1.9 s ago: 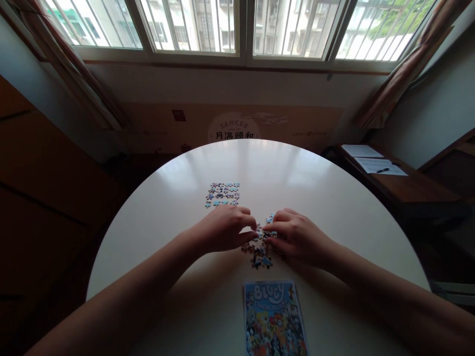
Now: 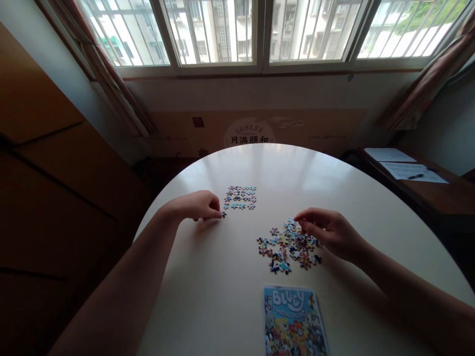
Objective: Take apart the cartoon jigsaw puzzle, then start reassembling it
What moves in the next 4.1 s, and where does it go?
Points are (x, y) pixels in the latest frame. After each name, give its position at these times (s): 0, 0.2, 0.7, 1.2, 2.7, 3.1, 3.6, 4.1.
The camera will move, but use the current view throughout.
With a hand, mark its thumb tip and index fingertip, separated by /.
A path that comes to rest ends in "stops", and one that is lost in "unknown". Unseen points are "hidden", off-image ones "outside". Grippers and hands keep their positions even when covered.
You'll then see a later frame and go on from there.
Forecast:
left hand: (221, 219)/(216, 218) (219, 221)/(219, 218) (219, 220)/(221, 216) (222, 215)/(220, 212) (266, 230)/(278, 234) (267, 229)/(284, 230) (267, 227)/(285, 224) (269, 223)/(279, 222)

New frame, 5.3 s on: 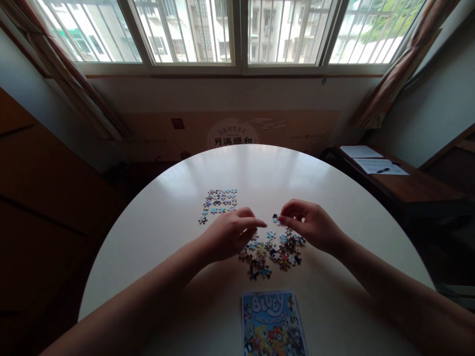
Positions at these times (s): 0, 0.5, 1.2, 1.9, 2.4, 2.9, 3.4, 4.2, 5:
blue patterned jigsaw piece: (277, 219) (267, 232) (210, 222) stops
left hand: (253, 229)/(267, 230) (264, 232)/(269, 232) (210, 223)/(214, 224) (210, 223)/(212, 223) (207, 224)/(210, 225) (209, 224)/(213, 225) (208, 224)/(211, 225) (213, 217)/(212, 221) (245, 238)/(252, 241)
right hand: (278, 222)/(280, 221) (270, 236)/(272, 236) (288, 229)/(278, 225) (285, 232)/(276, 233) (285, 233)/(275, 234) (284, 234)/(275, 235) (283, 235)/(273, 236) (276, 246)/(269, 248) (274, 244)/(265, 241)

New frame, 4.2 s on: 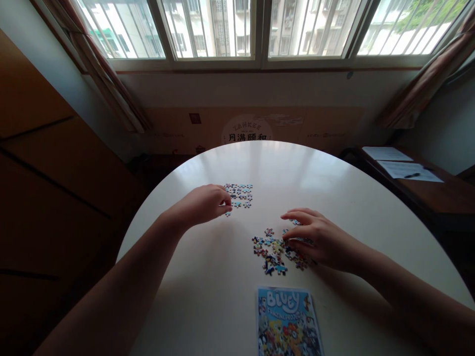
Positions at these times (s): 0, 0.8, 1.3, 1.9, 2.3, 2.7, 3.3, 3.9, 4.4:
multicolored jigsaw piece: hidden hidden (285, 227) (286, 226) (238, 210) (237, 216) (237, 217) (236, 212) hidden
left hand: (229, 208)/(228, 212) (260, 231)/(267, 235) (253, 206)/(255, 210) (284, 230)/(287, 230) (239, 207)/(237, 211) (236, 209)/(235, 210) (233, 218)/(239, 218) (234, 216)/(238, 216) (245, 240)/(246, 240)
right hand: (292, 242)/(285, 243) (289, 241)/(280, 236) (290, 231)/(287, 231) (289, 231)/(287, 229) (299, 221)/(294, 219) (299, 232)/(291, 231) (296, 237)/(289, 237) (291, 233)/(282, 232) (291, 235)/(286, 234)

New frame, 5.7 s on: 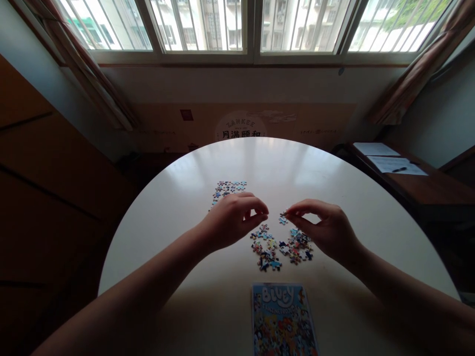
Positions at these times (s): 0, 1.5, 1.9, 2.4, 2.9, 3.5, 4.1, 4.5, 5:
pale patterned jigsaw piece: (284, 215) (237, 212) (242, 214) (241, 210) stops
left hand: (265, 217)/(266, 220) (234, 208)/(234, 209) (239, 214)/(244, 216) (235, 211)/(240, 214) (244, 210)/(245, 214) (253, 216)/(250, 216) (258, 239)/(261, 251) (262, 241)/(275, 247) (271, 236)/(270, 238)
right hand: (289, 219)/(287, 217) (296, 214)/(291, 212) (294, 215)/(290, 212) (293, 217)/(288, 215) (286, 252)/(281, 245) (288, 257)/(291, 254) (287, 249)/(280, 245) (290, 254)/(289, 255) (289, 246)/(293, 246)

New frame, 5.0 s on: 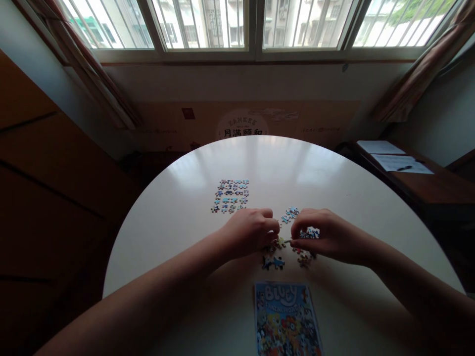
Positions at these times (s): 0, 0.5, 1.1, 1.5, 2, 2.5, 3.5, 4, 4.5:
reddish jigsaw piece: (288, 241) (284, 227) (204, 221) (206, 221) (212, 220) (212, 218) hidden hidden hidden
left hand: (274, 234)/(273, 237) (281, 231)/(284, 231) (201, 221)/(200, 223) (207, 220)/(196, 221) (211, 221)/(205, 221) (212, 222)/(203, 222) (249, 231)/(258, 234) (246, 230)/(258, 235) (242, 224)/(256, 230)
right hand: (293, 245)/(296, 245) (285, 232)/(285, 233) (297, 216)/(293, 214) (294, 218)/(290, 217) (284, 226)/(276, 221) (287, 220)/(283, 222) (290, 231)/(274, 229) (280, 234)/(267, 229) (290, 238)/(274, 239)

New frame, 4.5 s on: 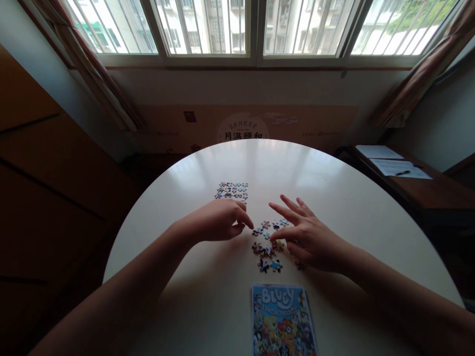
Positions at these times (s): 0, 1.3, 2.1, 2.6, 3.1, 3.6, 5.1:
colorful cartoon jigsaw piece: hidden hidden hidden hidden (271, 250) (278, 251) (280, 230)
left hand: (240, 226)/(254, 233) (251, 248)/(254, 250) (253, 245)/(255, 248) (254, 246)/(255, 250) (258, 248)/(259, 249) (257, 251)/(256, 253) (272, 227)/(271, 223)
right hand: (288, 241)/(272, 242) (288, 247)/(288, 243) (279, 251)/(271, 244) (279, 251)/(271, 244) (276, 254)/(273, 249) (284, 253)/(286, 253) (286, 234)/(287, 235)

